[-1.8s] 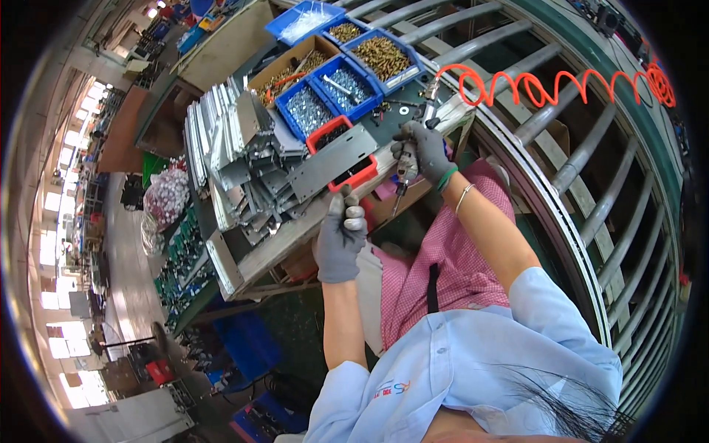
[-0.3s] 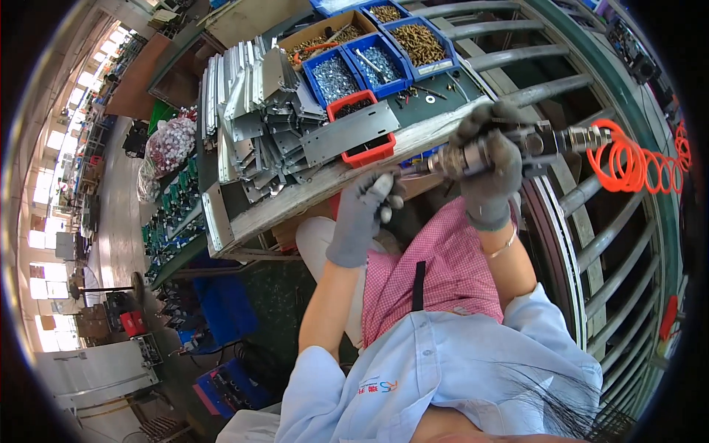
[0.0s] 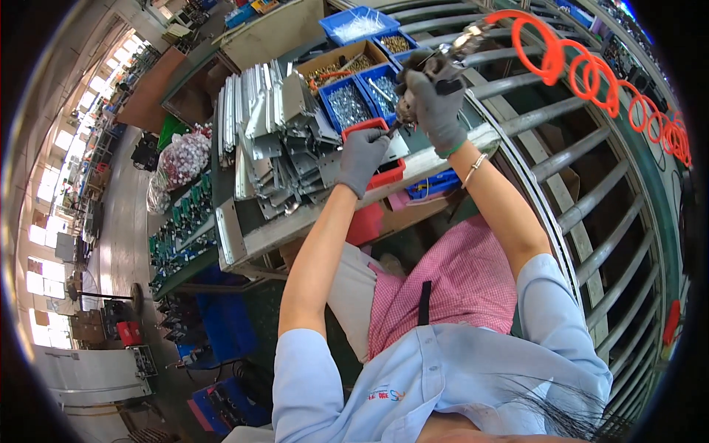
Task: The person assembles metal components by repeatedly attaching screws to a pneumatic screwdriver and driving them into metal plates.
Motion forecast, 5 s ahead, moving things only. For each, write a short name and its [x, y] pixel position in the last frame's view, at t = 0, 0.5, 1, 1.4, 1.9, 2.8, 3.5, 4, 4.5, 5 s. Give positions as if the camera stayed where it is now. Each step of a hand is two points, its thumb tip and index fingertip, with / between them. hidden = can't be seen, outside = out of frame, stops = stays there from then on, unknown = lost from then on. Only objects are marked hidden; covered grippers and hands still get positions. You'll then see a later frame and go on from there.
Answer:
silver pneumatic screwdriver with orange coiled hose: [432, 78] [422, 69] [389, 64] [408, 62] [412, 90] [510, 231] [521, 224] [522, 228] [478, 110] [466, 106]
left hand: [388, 138]/[391, 140] [368, 134]/[378, 124] [371, 141]/[377, 127] [371, 127]/[383, 123] [367, 126]/[376, 124] [401, 237]/[413, 241] [413, 248]/[429, 248] [419, 239]/[436, 246] [374, 150]/[405, 156] [368, 138]/[379, 128]
right hand: [415, 74]/[417, 65] [395, 71]/[398, 64] [367, 69]/[377, 66] [387, 79]/[396, 76] [390, 104]/[398, 78] [492, 231]/[509, 196] [535, 245]/[523, 191] [547, 249]/[534, 189] [495, 103]/[473, 84] [477, 92]/[452, 82]

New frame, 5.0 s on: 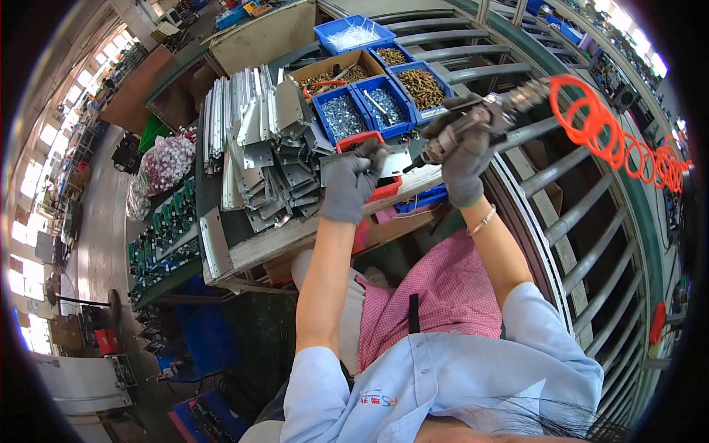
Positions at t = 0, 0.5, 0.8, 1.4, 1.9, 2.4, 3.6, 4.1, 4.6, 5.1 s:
silver pneumatic screwdriver with orange coiled hose: [471, 127] [488, 131] [482, 125] [447, 98] [447, 102] [423, 96] [511, 235] stops
left hand: [362, 153]/[373, 142] [382, 165]/[393, 162] [377, 168]/[390, 166] [393, 158]/[394, 152] [396, 159]/[396, 155] unknown
right hand: [485, 115]/[458, 102] [518, 145]/[488, 89] [515, 127]/[477, 85] [457, 83]/[440, 81] [434, 103]/[430, 95] [405, 105]/[406, 93] [532, 240]/[509, 205] [530, 232]/[510, 203] stops

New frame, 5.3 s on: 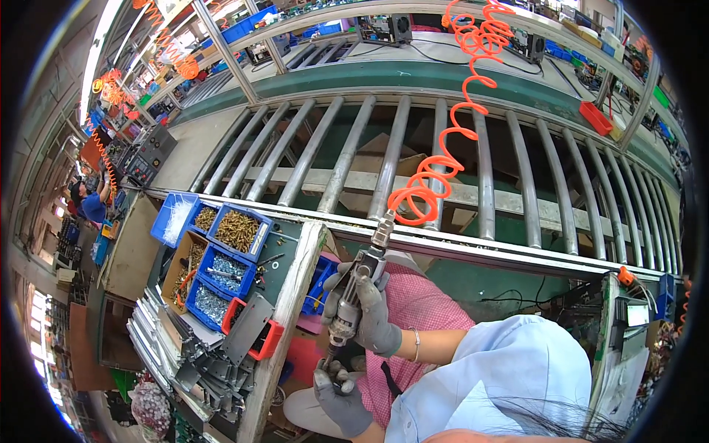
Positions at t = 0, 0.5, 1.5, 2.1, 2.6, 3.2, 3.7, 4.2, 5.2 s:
silver pneumatic screwdriver with orange coiled hose: [356, 290] [358, 288] [363, 292] [320, 280] [247, 280] [259, 276] [259, 278] [263, 278] [332, 286]
flat gray metal plate with holes: [247, 328] [247, 328] [247, 328] [261, 313] [261, 319] [261, 323] [257, 332] [257, 331] [255, 313]
left hand: [314, 375]/[322, 363] [310, 382]/[324, 365] [237, 374]/[242, 369] [245, 358]/[255, 359] [249, 347]/[256, 349] [248, 347]/[240, 336] [240, 353]/[240, 347] [241, 353]/[241, 351] [293, 389]/[298, 381]
right hand: [365, 278]/[342, 270] [365, 263]/[346, 265] [374, 253]/[348, 257] [329, 247]/[305, 250] [241, 258]/[233, 264] [246, 265]/[245, 286] [244, 270]/[246, 271] [246, 266]/[249, 274] [314, 285]/[315, 273]

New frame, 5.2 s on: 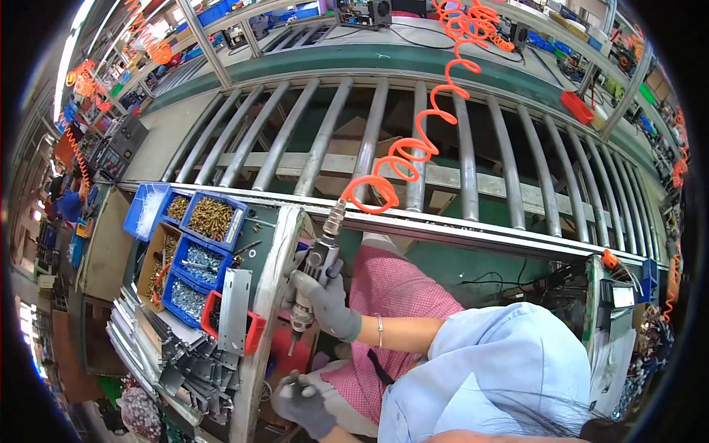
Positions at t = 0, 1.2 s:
silver pneumatic screwdriver with orange coiled hose: [314, 277] [323, 288]
left hand: [281, 388]/[285, 379] [301, 375]/[304, 363]
right hand: [294, 278]/[295, 265] [306, 294]/[307, 286]

